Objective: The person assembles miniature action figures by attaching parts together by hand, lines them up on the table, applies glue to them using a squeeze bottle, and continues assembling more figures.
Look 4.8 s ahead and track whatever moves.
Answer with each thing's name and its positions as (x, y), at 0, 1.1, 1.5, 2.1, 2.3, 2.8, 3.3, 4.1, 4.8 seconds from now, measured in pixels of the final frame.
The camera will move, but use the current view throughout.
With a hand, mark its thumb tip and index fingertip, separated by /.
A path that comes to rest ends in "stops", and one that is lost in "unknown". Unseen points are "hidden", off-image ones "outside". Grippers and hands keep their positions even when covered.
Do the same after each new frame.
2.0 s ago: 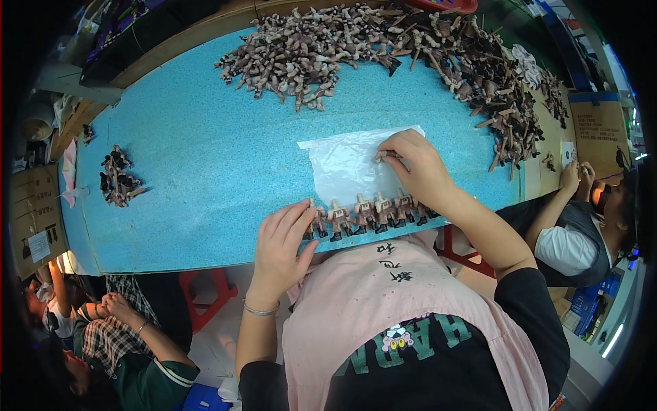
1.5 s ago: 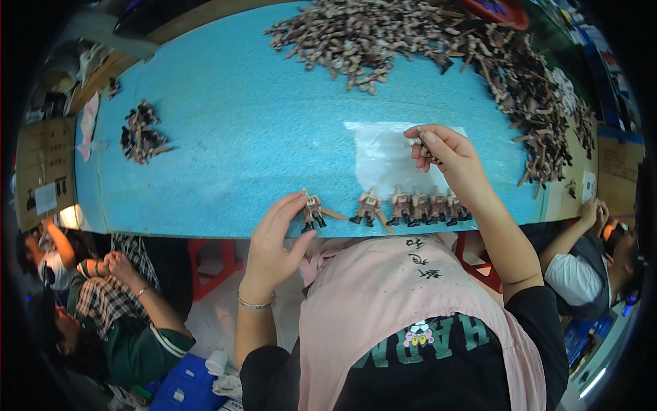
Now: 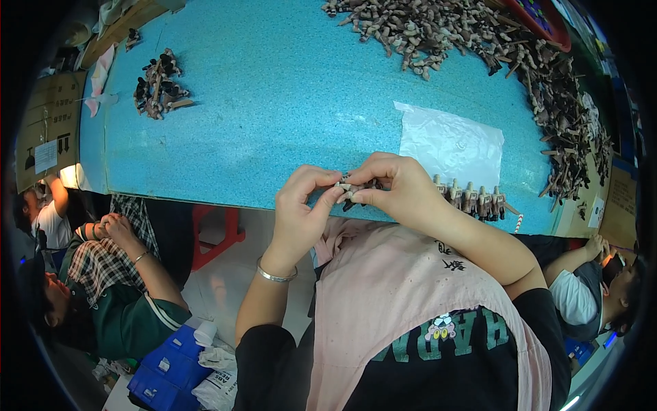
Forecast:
miniature action figure body: (348, 196) (383, 208) (385, 197) (383, 186) (355, 175) (303, 135) (193, 52) stops
miniature action figure body: (410, 193) (410, 193) (410, 193) (410, 193) (410, 193) (410, 193) (409, 196) (383, 189) (384, 189)
small figure arms piece: (348, 189) (373, 208) (376, 204) (379, 194) (359, 181) hidden hidden hidden hidden
small figure arms piece: hidden hidden hidden hidden hidden (437, 77) (473, 140) (416, 168) (386, 193)
left hand: (337, 190)/(336, 181) (374, 210)/(366, 192) (384, 220)/(379, 174) (390, 216)/(382, 183) (363, 197)/(354, 170) (319, 151)/(312, 129) (396, 205)/(414, 169) (383, 213)/(375, 155) (392, 215)/(384, 158)
right hand: (354, 197)/(348, 184) (384, 204)/(388, 209) (382, 216)/(389, 179) (389, 198)/(383, 168) (433, 103)/(425, 90) (448, 79)/(446, 70) (468, 142)/(468, 133) (425, 166)/(407, 162) (395, 203)/(388, 185)

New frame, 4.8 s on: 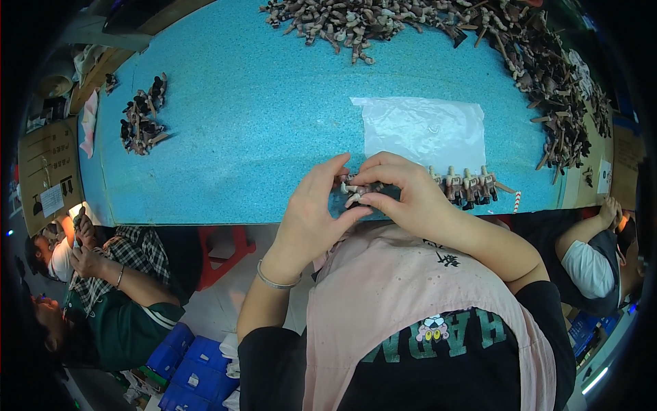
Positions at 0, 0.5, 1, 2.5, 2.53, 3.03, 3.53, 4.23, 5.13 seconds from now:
miniature action figure body: (350, 188) (354, 186) (355, 180) (358, 181) (358, 180) (335, 169) (321, 172) (312, 159) (168, 120)
small figure arms piece: (355, 191) (356, 191) (351, 176) (358, 193) (358, 192) (344, 175) (331, 178) (318, 166) hidden
small figure arms piece: hidden hidden hidden hidden hidden hidden (380, 27) (437, 74) (451, 122)
left hand: (367, 213)/(347, 157) (358, 206)/(346, 164) (338, 187)/(337, 168) (364, 215)/(358, 174) (365, 215)/(358, 174) (347, 200)/(337, 170) (336, 195)/(325, 167) (321, 178)/(308, 152) (400, 210)/(412, 171)
right hand: (366, 201)/(356, 183) (364, 198)/(358, 184) (364, 190)/(356, 166) (364, 206)/(353, 150) (364, 207)/(352, 150) (384, 124)/(376, 102) (377, 33)/(384, 16) (450, 72)/(440, 60) (444, 128)/(443, 118)

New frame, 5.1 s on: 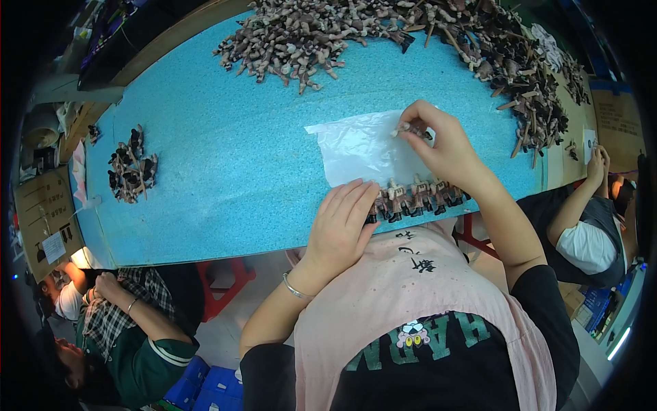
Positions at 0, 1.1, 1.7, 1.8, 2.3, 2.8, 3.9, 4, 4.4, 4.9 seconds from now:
miniature action figure body: (376, 206) (324, 206) (328, 209) (325, 205) (319, 220) (325, 229) (320, 211) (317, 211) (303, 209) (299, 209)
small figure arms piece: (410, 129) (336, 209) (334, 207) (328, 200) (317, 215) (329, 228) (322, 216) (320, 216) (311, 211) (311, 208)
small figure arms piece: hidden hidden hidden hidden hidden hidden hidden hidden (369, 23) (382, 72)
left hand: (374, 225)/(377, 186) (336, 223)/(321, 186) (322, 209)/(320, 197) (316, 207)/(313, 195) (306, 222)/(302, 209) (336, 234)/(325, 213) (331, 230)/(324, 200) (329, 230)/(322, 201) (314, 224)/(305, 199) (314, 219)/(307, 196)
right hand: (404, 138)/(401, 127) (343, 217)/(334, 203) (342, 217)/(334, 200) (341, 211)/(331, 186) (337, 209)/(345, 224) (340, 231)/(346, 227) (336, 208)/(319, 185) (335, 204)/(318, 181) (365, 22)/(369, 17) (385, 78)/(396, 74)

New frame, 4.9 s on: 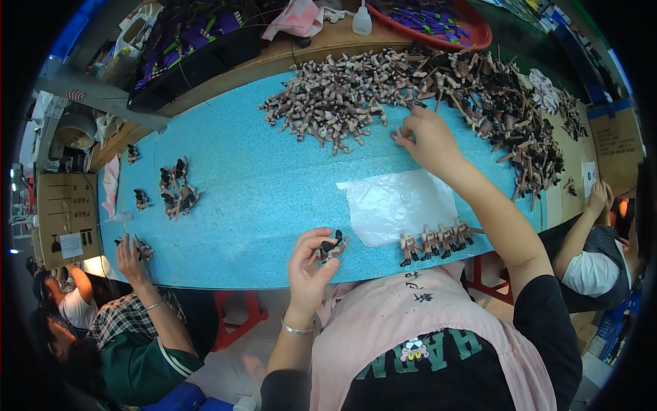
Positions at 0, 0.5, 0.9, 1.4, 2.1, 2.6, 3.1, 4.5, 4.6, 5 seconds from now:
miniature action figure body: (330, 248) (318, 244) (215, 211) (200, 212) stops
miniature action figure body: (408, 247) (408, 247) (408, 247) (409, 247) (369, 256) (369, 254) (371, 259) (366, 262) stops
small figure arms piece: (399, 136) (403, 143) (419, 165) (420, 192) (369, 254) (370, 257) (370, 258) (362, 268) stops
left hand: (339, 260)/(334, 241) (334, 261)/(323, 236) (240, 217)/(226, 200) (406, 268)/(411, 231) (371, 271)/(360, 242) (372, 271)/(361, 244) (361, 260)/(359, 250) (367, 274)/(348, 244) (368, 283)/(359, 249) (371, 286)/(364, 257)
right hand: (401, 141)/(411, 137) (405, 154)/(403, 138) (417, 170)/(413, 159) (416, 197)/(414, 189) (380, 261)/(369, 251) (377, 263)/(372, 253) (377, 265)/(369, 254) (371, 283)/(371, 259) (372, 283)/(371, 258) (369, 277)/(361, 252)

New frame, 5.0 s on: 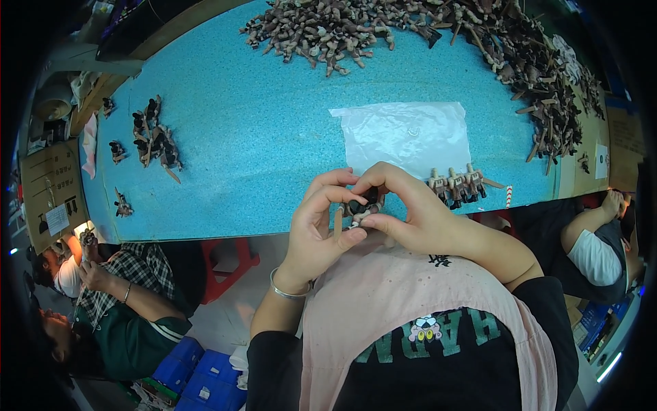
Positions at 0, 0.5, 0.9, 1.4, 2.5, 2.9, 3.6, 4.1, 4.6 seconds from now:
miniature action figure body: (360, 206) (350, 198) (329, 195) (318, 201) (185, 134) stops
miniature action figure body: (436, 186) (436, 186) (436, 186) (436, 186) (439, 193) (377, 198) (376, 198) (370, 190) (370, 205)
small figure arms piece: (360, 214) (354, 206) (338, 200) (331, 208) hidden hidden hidden hidden hidden
small figure arms piece: hidden hidden hidden (349, 81) (431, 121) (388, 185) (375, 201) (369, 184) (362, 201)
left hand: (369, 237)/(362, 201) (361, 222)/(350, 195) (337, 216)/(326, 191) (323, 239)/(319, 198) (427, 213)/(441, 179) (378, 219)/(366, 170) (376, 219)/(370, 181) (356, 200)/(356, 187) (354, 198)/(355, 190)
right hand: (367, 225)/(358, 194) (366, 192)/(352, 167) (342, 65)/(334, 65) (351, 83)/(351, 72) (429, 129)/(426, 121) (400, 184)/(384, 182) (386, 210)/(381, 197) (383, 201)/(377, 177) (383, 194)/(390, 216)

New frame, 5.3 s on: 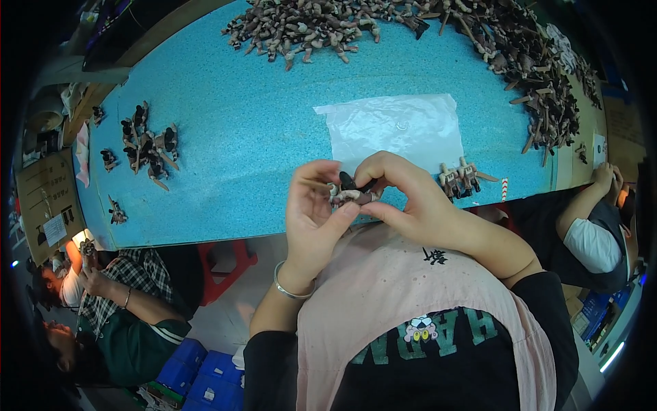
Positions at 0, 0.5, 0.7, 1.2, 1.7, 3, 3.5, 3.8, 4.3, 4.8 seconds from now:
miniature action figure body: (352, 190) (350, 193) (348, 193) (166, 148) (169, 141) stops
miniature action figure body: (448, 181) (448, 181) (448, 181) (448, 181) (448, 181) (384, 192) (355, 197) stops
miniature action figure body: (467, 177) (467, 177) (467, 177) (467, 177) (467, 177) (408, 189) (389, 196) stops
small figure arms piece: hidden hidden hidden hidden (366, 32) (419, 116) (358, 198) (355, 199) (353, 201) (356, 196)
left hand: (353, 206)/(320, 159) (363, 229)/(354, 188) (363, 223)/(355, 189) (188, 144)/(168, 132) (409, 206)/(420, 176) (372, 213)/(378, 174) (358, 216)/(342, 161) (358, 217)/(340, 161) (361, 220)/(342, 164) (355, 212)/(341, 168)
right hand: (366, 213)/(360, 181) (362, 209)/(348, 178) (362, 206)/(349, 180) (359, 56)/(349, 52) (364, 37)/(361, 29) (416, 121)/(409, 120) (371, 206)/(359, 191) (366, 210)/(354, 196) (365, 209)/(353, 194) (366, 206)/(359, 192)

